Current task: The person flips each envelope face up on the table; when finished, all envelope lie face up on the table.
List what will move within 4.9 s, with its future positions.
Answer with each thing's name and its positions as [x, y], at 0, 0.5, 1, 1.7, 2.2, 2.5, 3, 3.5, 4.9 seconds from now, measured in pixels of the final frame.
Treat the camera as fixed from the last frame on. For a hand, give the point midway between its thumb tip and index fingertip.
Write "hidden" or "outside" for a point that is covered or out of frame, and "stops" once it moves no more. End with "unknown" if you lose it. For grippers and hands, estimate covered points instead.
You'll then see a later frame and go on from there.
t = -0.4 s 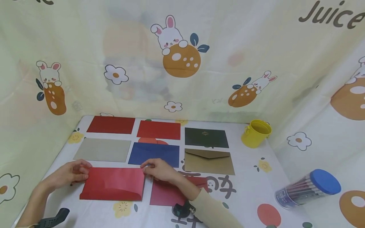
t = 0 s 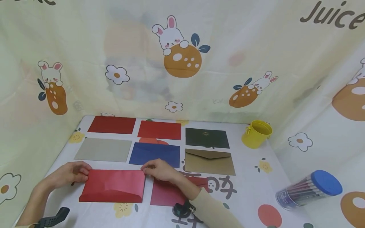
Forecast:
gray envelope with gold emblem: [104, 149] [104, 149] [104, 149] [99, 149] [102, 145] [103, 143] [104, 143] [99, 141] [102, 149]
left hand: [100, 173] [100, 171] [98, 144] [93, 144] [90, 141] [89, 139] [89, 140] [86, 144] [85, 151]
right hand: [150, 169] [152, 169] [140, 152] [137, 147] [139, 142] [140, 139] [141, 140] [137, 143] [137, 148]

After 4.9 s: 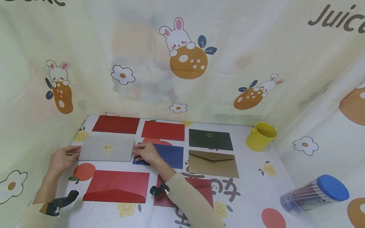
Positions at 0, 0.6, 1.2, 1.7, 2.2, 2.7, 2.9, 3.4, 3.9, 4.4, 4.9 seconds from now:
left hand: [89, 150] [89, 151] [92, 147] [129, 133] [152, 132] [149, 131] [149, 129] [148, 125] [147, 123] [150, 126] [150, 126]
right hand: [141, 148] [141, 149] [147, 146] [186, 130] [193, 133] [193, 134] [193, 133] [194, 129] [194, 128] [193, 130] [193, 132]

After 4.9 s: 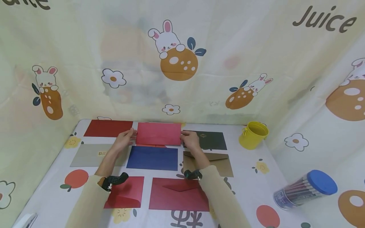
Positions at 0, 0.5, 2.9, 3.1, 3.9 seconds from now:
left hand: [143, 129] [143, 130] [92, 127] [92, 127] unknown
right hand: [187, 133] [187, 133] [139, 133] [138, 133] [142, 130]

